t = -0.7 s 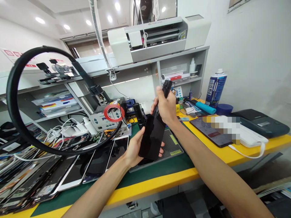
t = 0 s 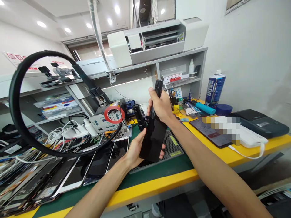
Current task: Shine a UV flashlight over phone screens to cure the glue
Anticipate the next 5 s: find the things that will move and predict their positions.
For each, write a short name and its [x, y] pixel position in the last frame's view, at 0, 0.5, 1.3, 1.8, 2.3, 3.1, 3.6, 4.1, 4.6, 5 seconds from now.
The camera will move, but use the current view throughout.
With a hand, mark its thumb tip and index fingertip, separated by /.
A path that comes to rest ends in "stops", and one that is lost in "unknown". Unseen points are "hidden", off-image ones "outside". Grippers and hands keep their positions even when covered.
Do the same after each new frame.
black phone screen: [153, 140] [153, 141] [153, 140] [153, 140] [151, 138] [148, 136] [147, 137] [146, 138] [144, 137] [145, 140]
slim black flashlight with wrist strap: [156, 98] [153, 99] [153, 99] [154, 98] [157, 98] [165, 99] [167, 100] [164, 106] [166, 109] [166, 109]
left hand: [147, 129]/[164, 140] [147, 129]/[164, 142] [146, 129]/[163, 140] [147, 129]/[163, 141] [145, 129]/[162, 139] [140, 128]/[159, 133] [139, 127]/[158, 134] [138, 126]/[157, 135] stops
right hand: [149, 87]/[153, 95] [145, 89]/[151, 96] [144, 89]/[150, 95] [144, 87]/[150, 93] [149, 84]/[154, 93] [163, 82]/[163, 93] [167, 85]/[166, 95] [169, 91]/[164, 99] [160, 98]/[155, 102] [162, 97]/[157, 101]

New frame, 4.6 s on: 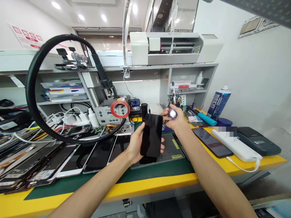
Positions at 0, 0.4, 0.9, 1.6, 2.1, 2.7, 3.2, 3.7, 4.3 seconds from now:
slim black flashlight with wrist strap: [173, 113] [174, 113] [170, 106] [164, 106] [161, 111] [156, 116] [169, 107] [178, 104] [173, 104]
left hand: [145, 123]/[162, 135] [147, 124]/[162, 135] [144, 123]/[160, 132] [145, 124]/[160, 132] [145, 124]/[160, 130] [144, 123]/[158, 133] [144, 124]/[162, 134] [149, 127]/[166, 141] [150, 128]/[166, 138]
right hand: [169, 102]/[164, 104] [172, 101]/[166, 104] [170, 93]/[167, 103] [159, 99]/[159, 107] [157, 100]/[154, 114] [149, 107]/[150, 117] [165, 95]/[163, 109] [185, 88]/[174, 98] [180, 92]/[169, 99]

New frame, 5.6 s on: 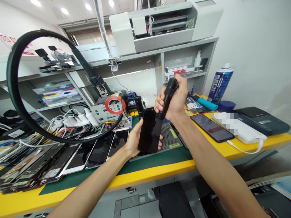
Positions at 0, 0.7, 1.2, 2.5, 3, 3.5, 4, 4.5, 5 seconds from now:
black phone screen: [150, 131] [150, 131] [151, 132] [154, 136] [151, 138] [163, 137] [171, 144] stops
slim black flashlight with wrist strap: [167, 98] [166, 96] [167, 94] [160, 94] [172, 94] [175, 97] [177, 99] [173, 102] [177, 103]
left hand: [143, 120]/[161, 132] [144, 120]/[161, 133] [145, 121]/[162, 134] [149, 124]/[165, 133] [153, 131]/[162, 139] [162, 134]/[164, 133] [164, 135]/[162, 137] [164, 124]/[162, 126] [159, 121]/[159, 125]
right hand: [177, 74]/[167, 95] [178, 74]/[166, 89] [174, 72]/[168, 86] [162, 73]/[157, 87] [181, 68]/[170, 87] [176, 76]/[167, 86] [177, 78]/[168, 83] [174, 82]/[165, 87] [176, 84]/[169, 86]

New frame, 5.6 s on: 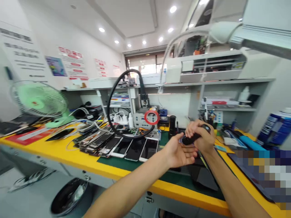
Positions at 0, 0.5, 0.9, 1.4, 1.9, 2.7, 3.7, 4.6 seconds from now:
slim black flashlight with wrist strap: [196, 135] [132, 183] [58, 191] [74, 119] [59, 103] outside [73, 189] [80, 193]
white charging cable with yellow tag: hidden hidden hidden hidden [77, 116] outside outside [108, 197]
left hand: [184, 135]/[194, 145] [127, 161]/[133, 167] [72, 160]/[71, 166] [83, 118]/[81, 117] [68, 105]/[62, 103] outside [73, 166]/[74, 170] [77, 169]/[79, 174]
right hand: [193, 126]/[197, 132] [136, 195]/[124, 179] unknown

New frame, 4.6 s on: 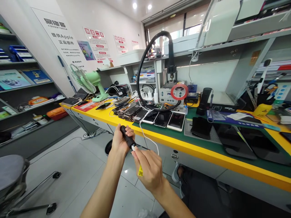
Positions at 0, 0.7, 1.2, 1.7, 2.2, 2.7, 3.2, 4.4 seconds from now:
slim black flashlight with wrist strap: [128, 138] [126, 139] [125, 139] [122, 140] [115, 141] [116, 144] [120, 144] [105, 103]
white charging cable with yellow tag: [150, 140] [147, 143] [144, 143] [147, 144] [148, 143] [146, 144] [150, 145] [114, 122]
left hand: [123, 124]/[125, 127] [115, 125]/[120, 129] [117, 129]/[123, 128] [118, 127]/[120, 129] [105, 125]/[112, 127] [117, 133]/[113, 138] [117, 126]/[125, 130] [108, 105]/[105, 104]
right hand: [136, 155]/[134, 149] [136, 153]/[134, 149] [133, 154]/[132, 151] [127, 162]/[123, 160] [118, 172]/[117, 179] [118, 160]/[121, 162] [122, 158]/[123, 160] unknown

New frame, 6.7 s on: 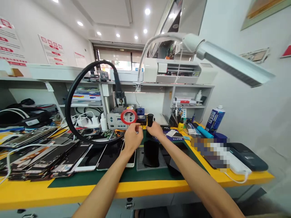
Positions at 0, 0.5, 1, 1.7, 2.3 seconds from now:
thick black UV flashlight: [150, 124] [157, 122] [156, 126] [166, 128] [166, 128]
left hand: [140, 128]/[140, 125] [153, 133]/[147, 124] [157, 136]/[154, 132] [139, 163]/[141, 153] [139, 163]/[138, 153]
right hand: [146, 126]/[148, 124] [153, 121]/[154, 122] [154, 128]/[154, 129] [163, 122]/[160, 125] [164, 123]/[161, 125]

